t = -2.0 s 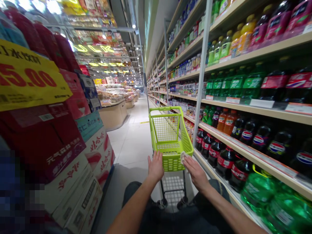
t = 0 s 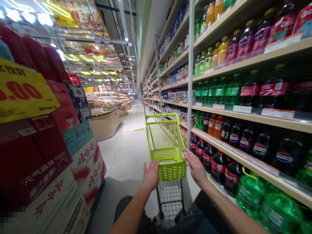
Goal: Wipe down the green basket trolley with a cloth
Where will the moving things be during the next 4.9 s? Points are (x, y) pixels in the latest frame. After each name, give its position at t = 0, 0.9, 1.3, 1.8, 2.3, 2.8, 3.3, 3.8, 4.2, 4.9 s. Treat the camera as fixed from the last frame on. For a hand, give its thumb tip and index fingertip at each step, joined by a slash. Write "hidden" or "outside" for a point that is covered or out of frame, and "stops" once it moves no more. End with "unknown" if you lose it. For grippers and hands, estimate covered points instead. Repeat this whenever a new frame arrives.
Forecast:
small white cloth: (185, 153) (173, 157) (166, 159) (165, 165) (167, 165) (162, 169) (163, 168) (161, 166) (166, 166) (164, 165)
left hand: (155, 177)/(158, 163) (159, 181)/(158, 164) (158, 180)/(159, 164) (163, 176)/(164, 158) (162, 166)/(166, 163) (159, 171)/(164, 163) (161, 168)/(165, 163) (160, 168)/(164, 163) (164, 167)/(168, 163) (161, 168)/(166, 163)
right hand: (191, 165)/(184, 157) (178, 165)/(172, 161) (171, 167)/(164, 162) (168, 171)/(162, 157) (184, 168)/(179, 160) (183, 167)/(180, 158) (188, 162)/(186, 155) (188, 164)/(186, 160) (184, 165)/(182, 162) (181, 167)/(179, 163)

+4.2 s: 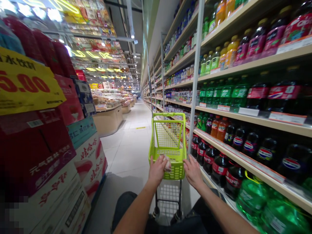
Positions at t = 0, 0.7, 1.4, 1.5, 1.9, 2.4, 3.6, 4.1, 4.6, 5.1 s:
small white cloth: (167, 164) (164, 163) (165, 165) (154, 162) (163, 164) (163, 164) (155, 176) (158, 158) (172, 167) (181, 176)
left hand: (165, 165)/(169, 161) (162, 166)/(167, 160) (162, 167)/(167, 162) (151, 165)/(157, 159) (160, 166)/(166, 161) (162, 174)/(164, 160) (159, 178)/(159, 175) (151, 173)/(151, 170) (162, 182)/(164, 177) (163, 184)/(165, 179)
right hand: (185, 164)/(183, 161) (182, 166)/(180, 162) (183, 166)/(180, 162) (183, 166)/(180, 162) (183, 168)/(181, 162) (169, 171)/(167, 163) (157, 185)/(152, 174) (160, 170)/(153, 167) (179, 178)/(170, 173) (187, 182)/(176, 176)

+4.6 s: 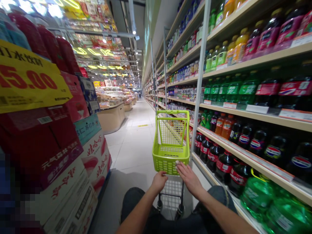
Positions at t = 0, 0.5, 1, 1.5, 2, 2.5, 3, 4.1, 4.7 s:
green basket trolley: (172, 146) (172, 146) (172, 146) (172, 146) (171, 145) (171, 148) (170, 149) (161, 151) (158, 153)
small white cloth: (177, 164) (186, 172) (169, 165) (157, 159) (172, 156) (172, 157) (187, 159) (194, 156) (192, 152)
left hand: (168, 178)/(169, 174) (169, 180)/(171, 175) (158, 177)/(159, 164) (152, 177)/(151, 164) (161, 165)/(166, 155) (159, 170)/(162, 159) (165, 172)/(167, 163) (160, 162)/(165, 150) (155, 160)/(158, 147)
right hand: (184, 174)/(176, 170) (192, 179)/(181, 173) (175, 174)/(166, 168) (160, 171)/(156, 165) (176, 159)/(171, 155) (175, 167)/(168, 161) (191, 160)/(185, 156) (197, 159)/(191, 156) (196, 157)/(191, 149)

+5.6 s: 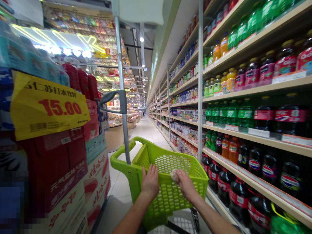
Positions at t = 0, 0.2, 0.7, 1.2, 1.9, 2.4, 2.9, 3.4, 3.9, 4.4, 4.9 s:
small white cloth: (175, 175) (194, 175) (184, 175) (156, 166) (144, 163) (143, 160) (145, 163) (147, 163) (151, 164) (154, 164) (161, 167)
left hand: (156, 183)/(157, 168) (150, 182)/(153, 167) (156, 183)/(155, 168) (156, 169)/(154, 157) (142, 172)/(147, 162) (142, 168)/(147, 160) (142, 169)/(147, 160) (144, 170)/(149, 161) (148, 170)/(152, 161) (150, 170)/(154, 162) (159, 173)/(156, 168)
right hand: (181, 180)/(175, 173) (196, 180)/(191, 173) (188, 179)/(183, 171) (168, 169)/(164, 166) (182, 185)/(180, 175) (184, 186)/(180, 174) (184, 188)/(180, 175) (185, 187)/(181, 174) (187, 188)/(182, 174) (188, 188)/(182, 175) (158, 178)/(157, 168)

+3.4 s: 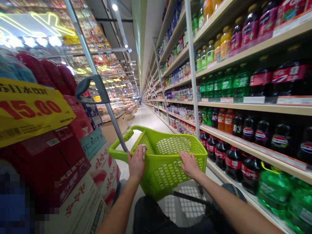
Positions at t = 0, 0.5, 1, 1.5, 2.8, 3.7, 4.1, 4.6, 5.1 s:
small white cloth: (143, 150) (147, 150) (151, 150) (158, 151) (183, 152) (198, 150) (206, 150) (203, 150) (197, 149)
left hand: (142, 156)/(145, 148) (145, 155)/(149, 147) (148, 155)/(151, 148) (156, 156)/(154, 152) (158, 159)/(157, 152) stops
right hand: (183, 164)/(179, 154) (185, 164)/(180, 153) (186, 164)/(180, 154) (157, 161)/(155, 152) (191, 158)/(182, 152) (203, 157)/(195, 150) (209, 156)/(202, 148) (207, 156)/(199, 149) (203, 157)/(196, 150)

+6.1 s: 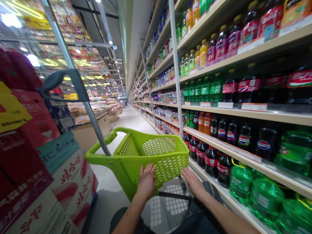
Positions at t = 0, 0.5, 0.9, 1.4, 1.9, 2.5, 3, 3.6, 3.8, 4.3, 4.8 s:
small white cloth: (183, 174) (167, 166) (154, 169) (136, 165) (112, 164) (121, 179) (139, 168) (156, 163) (163, 161) (174, 158) (184, 161)
left hand: (152, 177)/(156, 167) (142, 184)/(144, 170) (132, 187)/(135, 172) (121, 186)/(123, 171) (105, 192)/(108, 176) (99, 191)/(100, 176) (121, 181)/(122, 167) (144, 176)/(146, 161) (151, 175)/(151, 161) (162, 174)/(162, 160) (165, 176)/(165, 162)
right hand: (188, 174)/(180, 168) (172, 168)/(164, 162) (157, 171)/(150, 166) (141, 171)/(133, 166) (116, 172)/(110, 167) (119, 189)/(115, 185) (141, 174)/(135, 169) (160, 170)/(155, 166) (167, 169)/(160, 164) (180, 162)/(173, 156) (190, 164)/(182, 158)

